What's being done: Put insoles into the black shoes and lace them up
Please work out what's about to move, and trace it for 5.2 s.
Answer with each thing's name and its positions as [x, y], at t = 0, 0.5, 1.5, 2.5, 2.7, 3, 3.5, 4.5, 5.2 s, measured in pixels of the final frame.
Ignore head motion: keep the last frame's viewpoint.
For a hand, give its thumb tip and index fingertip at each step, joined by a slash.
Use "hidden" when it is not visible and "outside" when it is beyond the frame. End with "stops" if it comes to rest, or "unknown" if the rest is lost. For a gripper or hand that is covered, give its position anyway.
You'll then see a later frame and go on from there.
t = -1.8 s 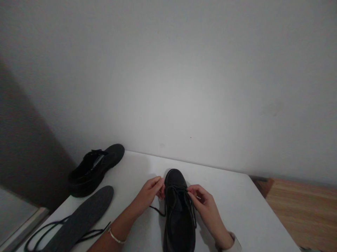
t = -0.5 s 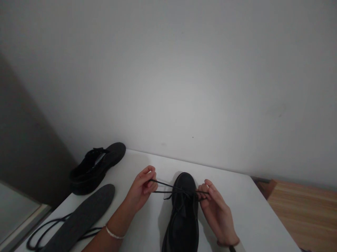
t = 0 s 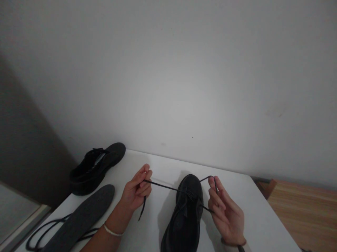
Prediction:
black shoe: [184, 214] [184, 214] [184, 214] [182, 217] [186, 223] [186, 230] [192, 231] outside outside
black shoelace: [182, 193] [188, 200] [190, 198] [292, 139] [336, 118] [274, 103] [121, 134] outside [73, 217]
left hand: [146, 174]/[147, 171] [138, 206]/[143, 213] [180, 226]/[186, 188] [173, 222]/[187, 191] [176, 220]/[188, 196] [178, 221]/[190, 199] [183, 226]/[191, 202] outside [67, 196]/[76, 189]
right hand: [220, 190]/[215, 177] [238, 207]/[217, 205] [194, 193]/[195, 197] outside unknown

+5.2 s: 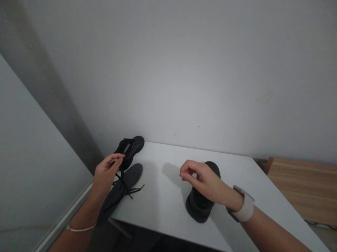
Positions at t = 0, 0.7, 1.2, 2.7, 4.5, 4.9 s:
black shoe: [202, 197] [203, 193] [203, 192] [199, 177] [203, 186] [197, 178]
left hand: [123, 158]/[125, 157] [199, 185]/[209, 168] [197, 185]/[207, 167] [200, 163]/[193, 173] [199, 166]/[197, 171] [196, 165]/[193, 174]
right hand: [181, 173]/[183, 178] [207, 182]/[205, 173] [211, 171]/[207, 170] [206, 188]/[206, 179] [143, 172]/[147, 177] [191, 208]/[184, 189]

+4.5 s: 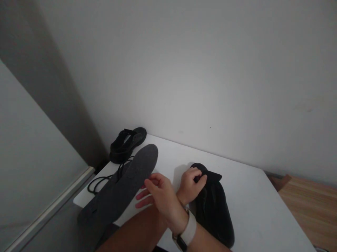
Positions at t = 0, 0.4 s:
black shoe: [213, 205] [209, 195]
right hand: [143, 178]/[147, 181] [197, 232]/[191, 208]

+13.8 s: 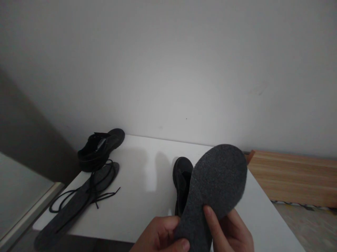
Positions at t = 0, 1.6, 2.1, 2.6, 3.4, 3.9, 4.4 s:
gray felt insole: hidden [210, 208] [215, 205] [201, 216] [189, 211] [186, 219] [192, 218]

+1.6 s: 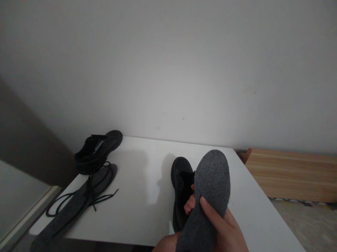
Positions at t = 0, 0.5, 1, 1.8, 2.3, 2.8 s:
gray felt insole: [205, 206] [211, 203] [198, 214] [185, 210] [182, 218] [188, 217]
right hand: [202, 195]/[194, 189] [204, 208]/[189, 198] [227, 192]/[215, 185] [214, 203]/[208, 196] unknown

